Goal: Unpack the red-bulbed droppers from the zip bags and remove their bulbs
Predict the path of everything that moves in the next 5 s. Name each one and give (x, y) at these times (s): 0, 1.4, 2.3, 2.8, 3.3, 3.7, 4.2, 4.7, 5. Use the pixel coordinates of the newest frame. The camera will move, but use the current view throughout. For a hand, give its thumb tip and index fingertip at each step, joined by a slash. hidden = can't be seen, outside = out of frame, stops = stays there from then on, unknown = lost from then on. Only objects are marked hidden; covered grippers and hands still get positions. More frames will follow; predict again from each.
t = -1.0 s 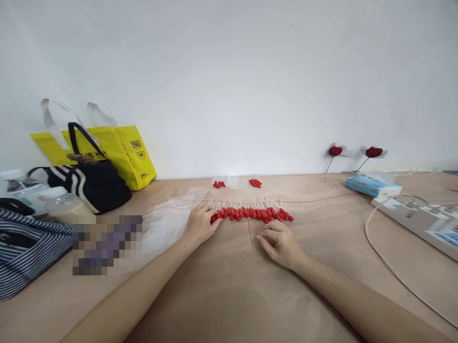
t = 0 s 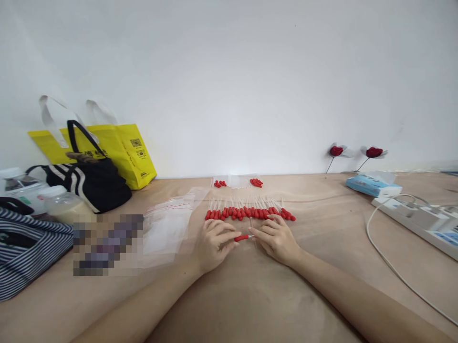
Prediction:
red rubber dropper bulb: (241, 238) (238, 240) (224, 231) stops
red rubber dropper bulb: hidden hidden hidden hidden (227, 210) (235, 233) (240, 240) stops
clear glass dropper tube: hidden hidden hidden hidden hidden (247, 228) (250, 238) (249, 240) (249, 242)
left hand: (238, 243)/(243, 235) (233, 241)/(241, 243) (229, 230)/(222, 228) (234, 217)/(237, 212) (228, 210)/(230, 211) (226, 237)/(230, 237) (231, 247)/(239, 244) (243, 241)/(248, 235) (243, 243)/(243, 243)

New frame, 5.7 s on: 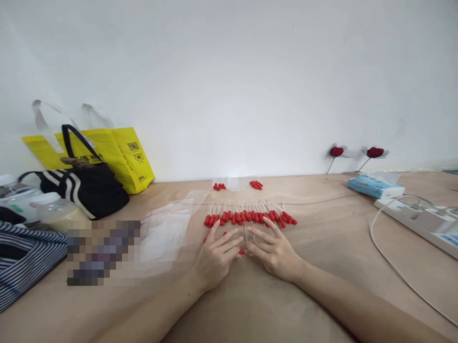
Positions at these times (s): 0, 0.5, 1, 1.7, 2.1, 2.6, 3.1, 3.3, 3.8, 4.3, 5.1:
red rubber dropper bulb: (241, 252) (241, 251) (222, 240) (215, 234) stops
red rubber dropper bulb: hidden hidden hidden hidden hidden (214, 220) (220, 229) (235, 251) (239, 249) (243, 249) (225, 243)
clear glass dropper tube: (248, 252) (248, 251) (256, 241) (258, 237) (250, 240) (250, 240) (250, 240) hidden hidden hidden hidden
clear glass dropper tube: hidden hidden hidden hidden hidden hidden (229, 219) (248, 239) (251, 246) (251, 249) (258, 238)
left hand: (240, 251)/(242, 254) (238, 250)/(243, 252) (223, 239)/(228, 239) (215, 229)/(214, 225) (216, 224)/(214, 222) (217, 219)/(216, 223) (213, 234)/(216, 234) (227, 257)/(231, 256) (240, 257)/(244, 243) (241, 249)/(246, 249) (222, 244)/(227, 243)
right hand: (254, 250)/(245, 249) (255, 249)/(246, 248) (262, 244)/(254, 238) (267, 238)/(259, 241) (255, 241)/(249, 240) (254, 242)/(249, 240) (259, 239)/(250, 234) (255, 247)/(249, 230) (256, 243)/(247, 240) (252, 249)/(245, 247) (262, 240)/(256, 234)

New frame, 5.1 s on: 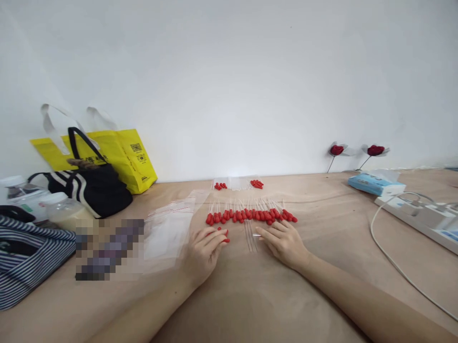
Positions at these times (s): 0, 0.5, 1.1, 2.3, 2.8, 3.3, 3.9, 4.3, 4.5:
red rubber dropper bulb: (226, 240) (215, 231) (215, 232) (215, 232) hidden hidden hidden hidden hidden
red rubber dropper bulb: hidden hidden (208, 218) (245, 236) (246, 245) (232, 240) (228, 235) stops
clear glass dropper tube: hidden hidden hidden (254, 235) (251, 244) (256, 235) (259, 233) (254, 237) (254, 237)
left hand: (223, 241)/(228, 240) (215, 235)/(217, 229) (210, 221)/(206, 217) (240, 240)/(245, 238) (244, 245)/(250, 245) (228, 240)/(233, 238) (234, 237)/(232, 235) (239, 220)/(238, 216) (241, 218)/(240, 217)
right hand: (263, 237)/(257, 232) (267, 234)/(256, 228) (256, 236)/(251, 238) (258, 236)/(249, 232) (258, 243)/(250, 242) (265, 235)/(257, 230) (268, 234)/(259, 234) (260, 236)/(252, 232) (259, 235)/(253, 234)

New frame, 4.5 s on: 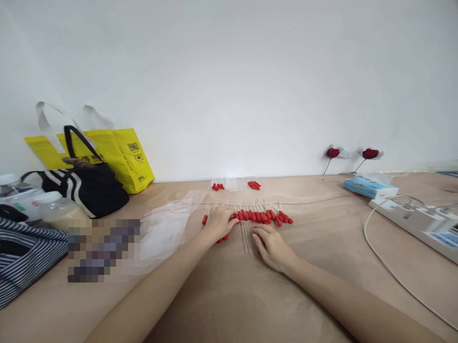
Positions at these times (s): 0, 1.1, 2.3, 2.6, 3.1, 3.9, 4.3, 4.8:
red rubber dropper bulb: (233, 216) (237, 244) (227, 236) (230, 235) stops
red rubber dropper bulb: hidden hidden hidden hidden hidden (218, 231) (244, 254) (240, 252)
clear glass dropper tube: hidden (245, 242) (256, 232) (258, 235) (254, 238) (254, 238) hidden hidden
clear glass dropper tube: hidden hidden hidden hidden hidden (227, 220) (254, 250) (251, 250)
left hand: (237, 219)/(237, 218) (238, 247)/(243, 240) (225, 238)/(230, 233) (237, 235)/(232, 236) (239, 226)/(237, 224) (214, 237)/(219, 233) (236, 258)/(245, 259) (239, 259)/(244, 247)
right hand: (255, 236)/(249, 235) (251, 244)/(241, 241) (262, 236)/(253, 227) (268, 235)/(258, 232) (259, 236)/(252, 236) (262, 238)/(255, 236) (256, 249)/(247, 240) (254, 251)/(246, 245)

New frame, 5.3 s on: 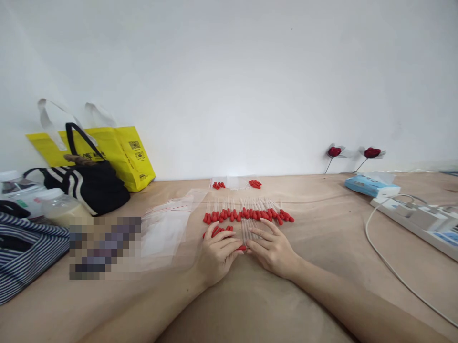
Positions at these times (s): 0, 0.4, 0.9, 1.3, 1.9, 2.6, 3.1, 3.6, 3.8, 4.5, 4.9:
red rubber dropper bulb: (243, 248) (243, 251) (243, 252) (242, 252) (212, 225) (210, 233) hidden hidden hidden hidden hidden
red rubber dropper bulb: hidden hidden hidden hidden hidden hidden (211, 216) (218, 231) (236, 247) (239, 247) (241, 250)
clear glass dropper tube: (250, 248) (251, 251) (250, 252) (249, 251) (260, 228) (257, 237) hidden hidden hidden hidden hidden
clear glass dropper tube: hidden hidden hidden hidden hidden hidden hidden (233, 222) (250, 243) (247, 247) (249, 249)
left hand: (242, 249)/(245, 249) (241, 251)/(242, 254) (239, 252)/(241, 257) (238, 252)/(239, 257) (209, 227)/(214, 220) (209, 224)/(208, 222) (219, 217)/(212, 222) (215, 235)/(214, 237) (231, 250)/(233, 251) (239, 249)/(245, 243) (240, 250)/(244, 249)
right hand: (250, 249)/(247, 247) (252, 250)/(250, 251) (253, 251)/(251, 253) (254, 251)/(252, 253) (268, 235)/(257, 226) (264, 235)/(256, 235) (263, 235)/(257, 237) (268, 239)/(258, 229) (260, 246)/(251, 237) (252, 249)/(243, 243) (254, 249)/(246, 246)

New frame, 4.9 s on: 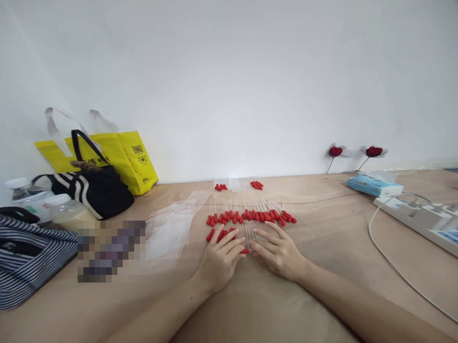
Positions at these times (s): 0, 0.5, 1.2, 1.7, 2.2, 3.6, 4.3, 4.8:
red rubber dropper bulb: (244, 252) (244, 252) (237, 249) (204, 230) hidden (211, 231) stops
red-bulbed glass dropper: hidden hidden hidden hidden (215, 219) (242, 248) (244, 249) (246, 255)
clear glass dropper tube: (252, 251) (251, 252) (254, 246) (266, 235) (262, 238) hidden hidden hidden
left hand: (243, 252)/(247, 250) (239, 251)/(247, 251) (234, 249)/(239, 251) (208, 227)/(210, 218) (213, 226)/(212, 224) (235, 251)/(239, 256) (240, 252)/(247, 247) (236, 254)/(245, 256)
right hand: (257, 251)/(249, 248) (257, 252)/(251, 252) (262, 248)/(256, 245) (275, 237)/(265, 232) (268, 237)/(259, 237) (255, 249)/(246, 244) (255, 251)/(244, 247) (257, 254)/(248, 253)

